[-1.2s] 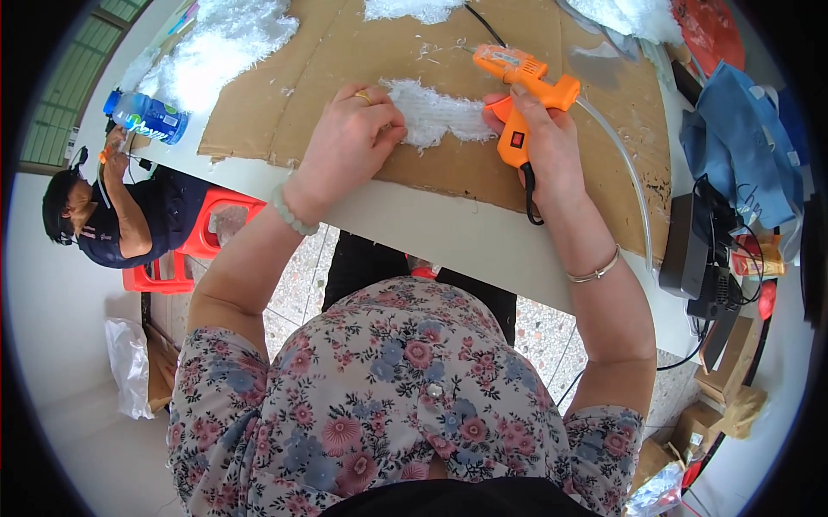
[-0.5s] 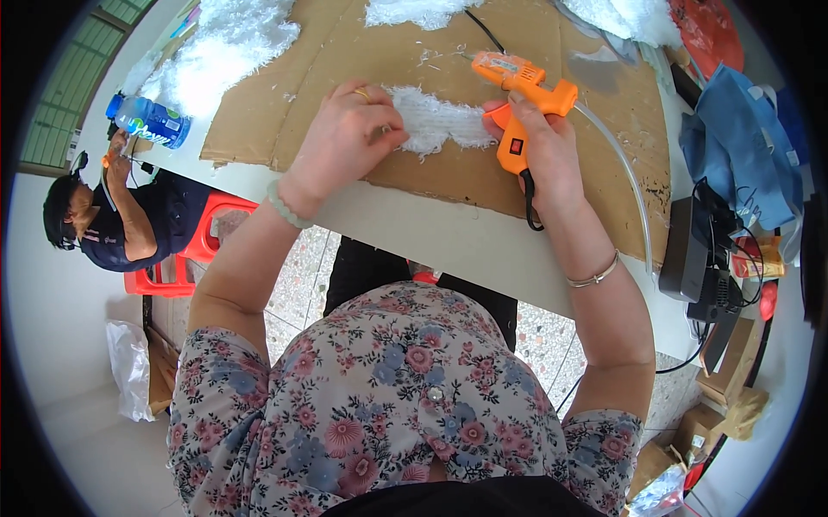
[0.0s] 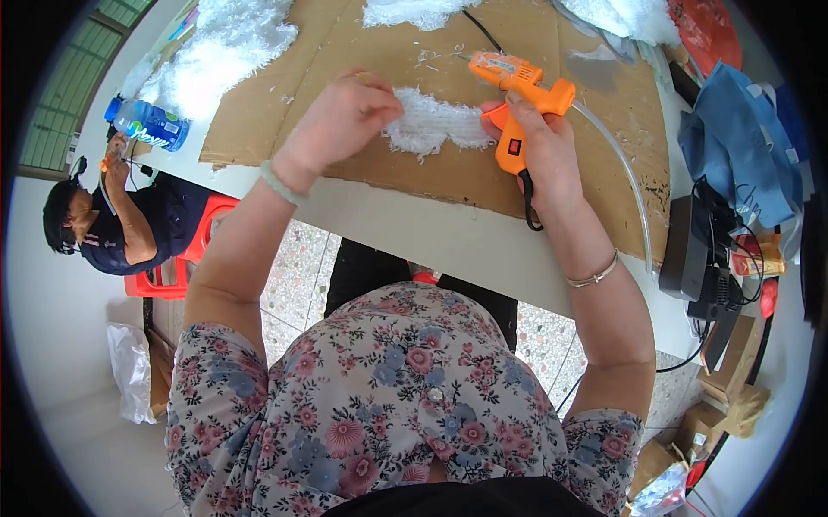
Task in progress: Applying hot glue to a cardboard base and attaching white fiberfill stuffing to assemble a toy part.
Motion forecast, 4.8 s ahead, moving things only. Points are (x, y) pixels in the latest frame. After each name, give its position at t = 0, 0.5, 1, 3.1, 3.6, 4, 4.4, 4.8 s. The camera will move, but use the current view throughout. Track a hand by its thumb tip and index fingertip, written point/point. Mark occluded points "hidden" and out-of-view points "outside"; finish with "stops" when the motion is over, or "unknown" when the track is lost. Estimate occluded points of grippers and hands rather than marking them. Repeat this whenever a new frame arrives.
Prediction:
orange hot glue gun: (522, 89) (522, 88) (537, 80) (595, 160) (591, 160) (596, 155) (589, 170) (592, 170)
left hand: (385, 108)/(390, 103) (384, 70)/(384, 67) (450, 75)/(442, 78) (481, 111)/(470, 114) stops

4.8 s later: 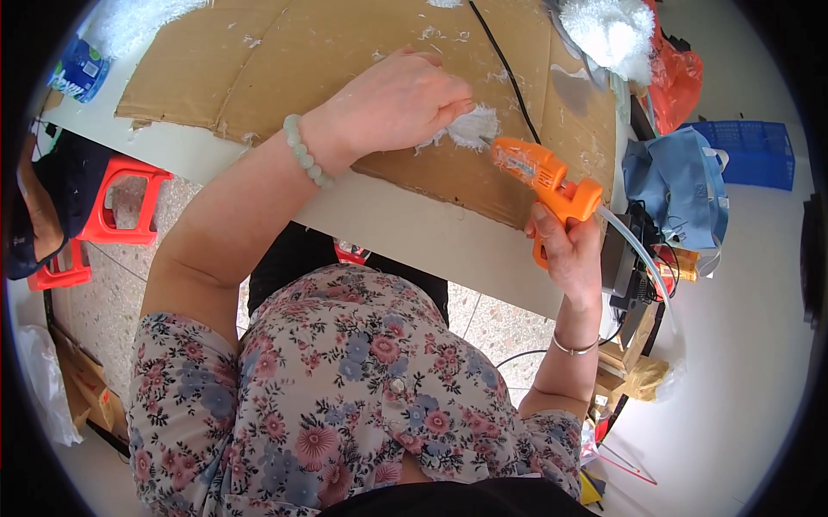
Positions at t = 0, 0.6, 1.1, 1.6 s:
orange hot glue gun: (550, 181) (529, 173) (531, 174) (592, 159)
right hand: (536, 207)/(537, 200) (517, 203)/(517, 194) (520, 204)/(520, 197) (593, 176)/(568, 159)

